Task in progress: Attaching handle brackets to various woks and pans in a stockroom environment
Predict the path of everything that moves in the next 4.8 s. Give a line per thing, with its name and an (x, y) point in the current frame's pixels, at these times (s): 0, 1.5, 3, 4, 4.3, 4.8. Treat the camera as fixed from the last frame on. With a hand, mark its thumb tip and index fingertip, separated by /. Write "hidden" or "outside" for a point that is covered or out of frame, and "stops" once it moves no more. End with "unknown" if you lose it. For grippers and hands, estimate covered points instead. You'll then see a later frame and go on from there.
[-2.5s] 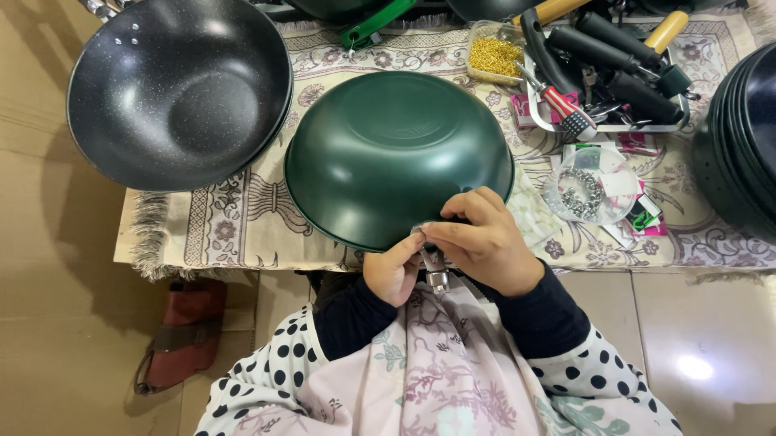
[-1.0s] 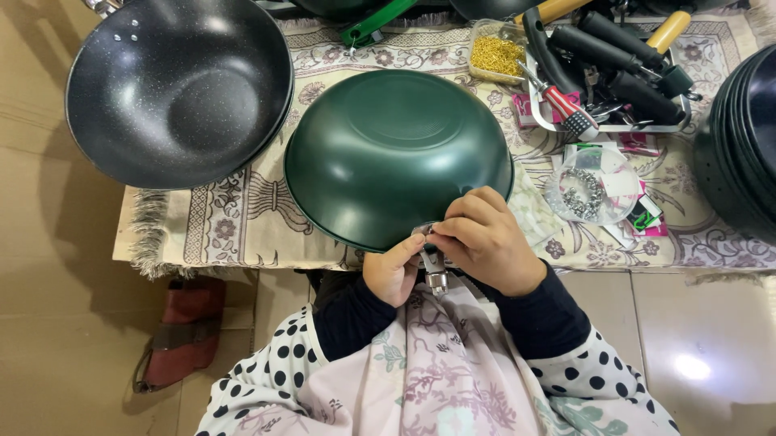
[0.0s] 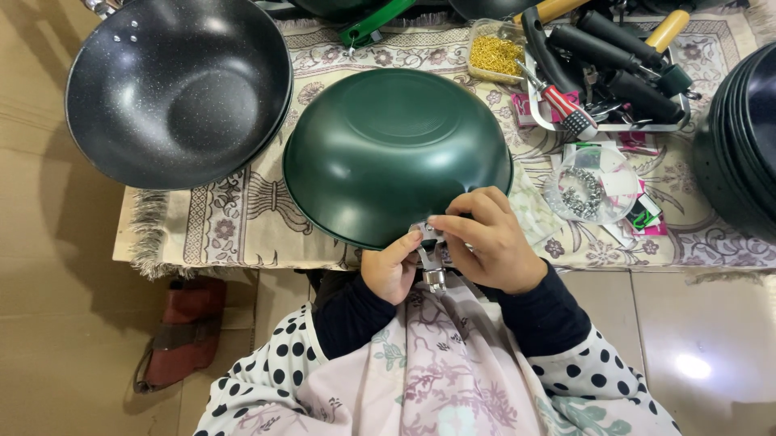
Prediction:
right hand: (453, 225)/(433, 226) (432, 229)/(438, 226) stops

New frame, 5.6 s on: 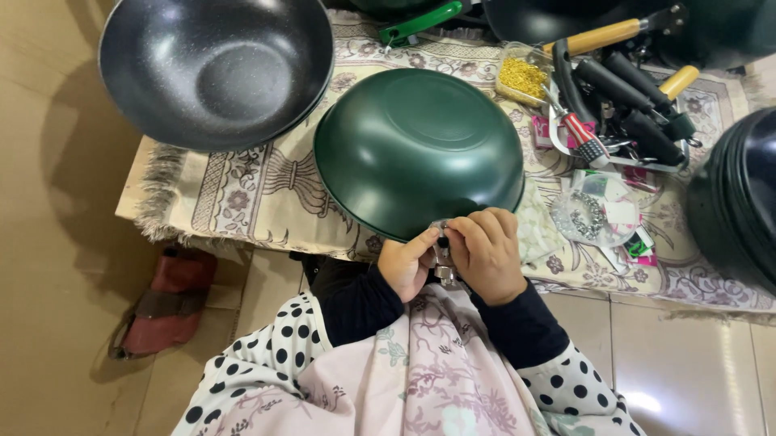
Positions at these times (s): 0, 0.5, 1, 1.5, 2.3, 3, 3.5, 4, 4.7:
dark green wok: (418, 155) (423, 157) (425, 158) (423, 156) (433, 160) (442, 166) (447, 168) (455, 168) (471, 160)
silver metal handle bracket: (443, 254) (447, 250) (448, 252) (446, 252) (455, 245) (471, 248) (477, 252) (488, 251) (502, 241)
left hand: (441, 227)/(436, 207) (448, 224)/(440, 217) (446, 226)/(439, 215) (441, 229)/(434, 208) (447, 227)/(437, 208) (438, 303)/(444, 292) (464, 241)/(473, 232) (478, 236)/(489, 231) (475, 243)/(483, 239)
right hand: (448, 228)/(451, 224) (460, 242)/(458, 233) (465, 235)/(465, 226) (452, 225)/(454, 223) (471, 254)/(484, 232) (485, 240)/(507, 228) (485, 243)/(506, 229) (492, 243)/(508, 229) (512, 232)/(521, 221)

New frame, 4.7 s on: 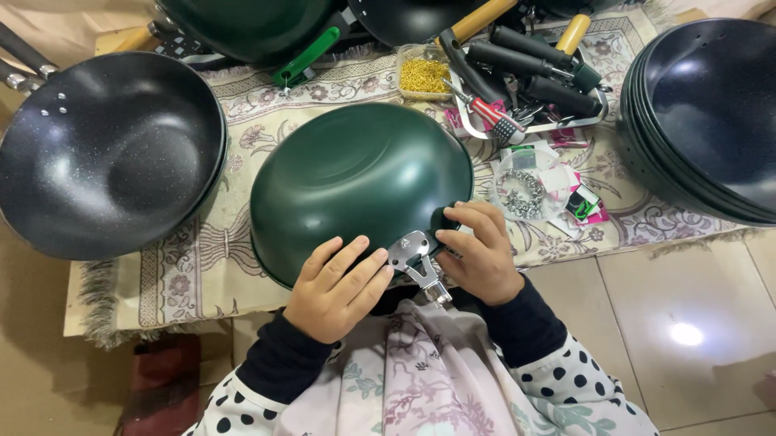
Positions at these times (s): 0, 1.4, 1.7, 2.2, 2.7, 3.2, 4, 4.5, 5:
dark green wok: (361, 194) (354, 197) (355, 200) (355, 204) (351, 208) (347, 210) (343, 213) stops
silver metal handle bracket: (417, 263) (418, 263) (417, 259) (416, 260) (418, 265) (416, 265) (408, 271) (404, 276) (405, 278)
left hand: (381, 278)/(391, 270) (384, 274)/(391, 266) (374, 268)/(389, 267) (376, 274)/(389, 264) (374, 272)/(388, 263) (374, 272)/(391, 264) (367, 279)/(383, 272) (363, 285)/(378, 279) (365, 286)/(377, 278)
right hand: (431, 247)/(437, 233) (521, 187)/(522, 181) (529, 188)/(521, 183) (510, 190)/(513, 184) (511, 189)/(507, 180) (457, 239)/(461, 231) (422, 258)/(422, 249) (401, 260)/(402, 254) (398, 261)/(397, 254)

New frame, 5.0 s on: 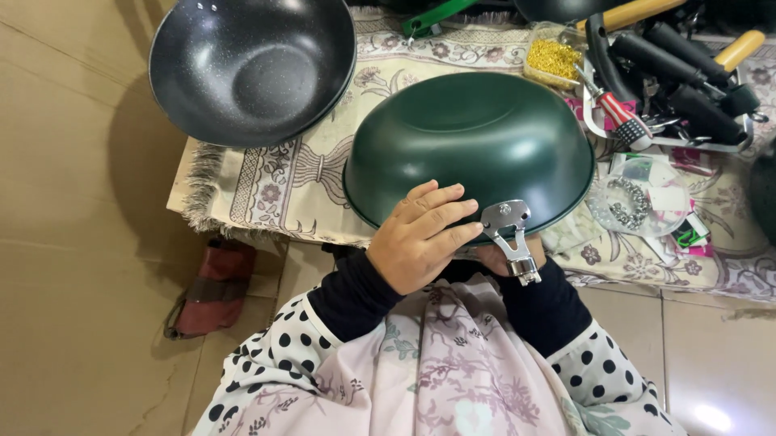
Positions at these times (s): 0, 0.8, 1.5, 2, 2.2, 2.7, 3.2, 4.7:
dark green wok: (468, 159) (468, 162) (457, 163) (462, 159) (458, 159) (460, 151) (463, 146) (463, 144)
silver metal handle bracket: (510, 236) (512, 239) (498, 242) (506, 235) (498, 236) (503, 224) (507, 214) (499, 217)
left hand: (466, 233)/(482, 228) (470, 235)/(484, 231) (462, 229)/(471, 224) (463, 242)/(477, 234) (465, 225)/(473, 219) (471, 208)/(475, 205) (476, 202)/(475, 196) (466, 206)/(471, 197)
right hand: (479, 230)/(480, 223) (501, 238)/(495, 230) (493, 257)/(486, 238) (497, 248)/(499, 237) (488, 240)/(490, 220) (493, 232)/(503, 212) (492, 237)/(498, 215) (609, 204)/(605, 195)

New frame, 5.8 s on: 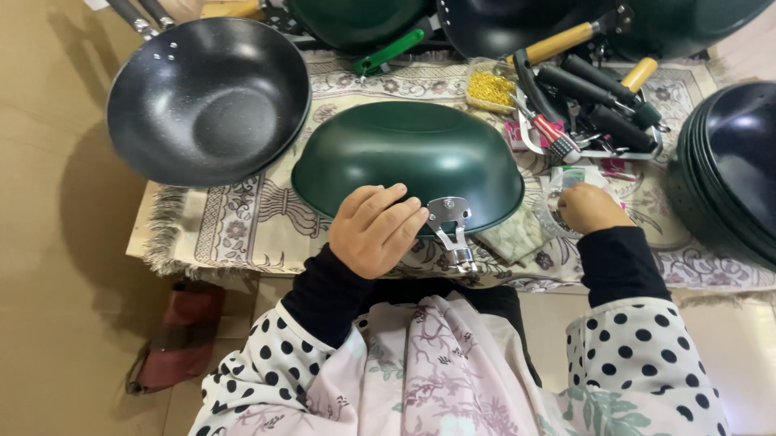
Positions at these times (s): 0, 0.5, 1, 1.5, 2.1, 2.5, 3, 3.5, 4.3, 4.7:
dark green wok: (407, 170) (402, 175) (407, 169) (402, 168) (396, 168) (386, 163) stops
left hand: (420, 220)/(425, 211) (420, 221)/(422, 216) (419, 223)/(424, 211) (421, 214)/(425, 202) (428, 208)/(428, 211) stops
right hand: (561, 205)/(562, 203) (560, 204)/(560, 202) (566, 207)/(560, 202) (557, 209)/(564, 204) (518, 197)/(511, 190) (448, 210)/(443, 203) (445, 209)/(437, 203) (437, 209)/(437, 201) (446, 207)/(442, 200) (446, 206)/(443, 198)

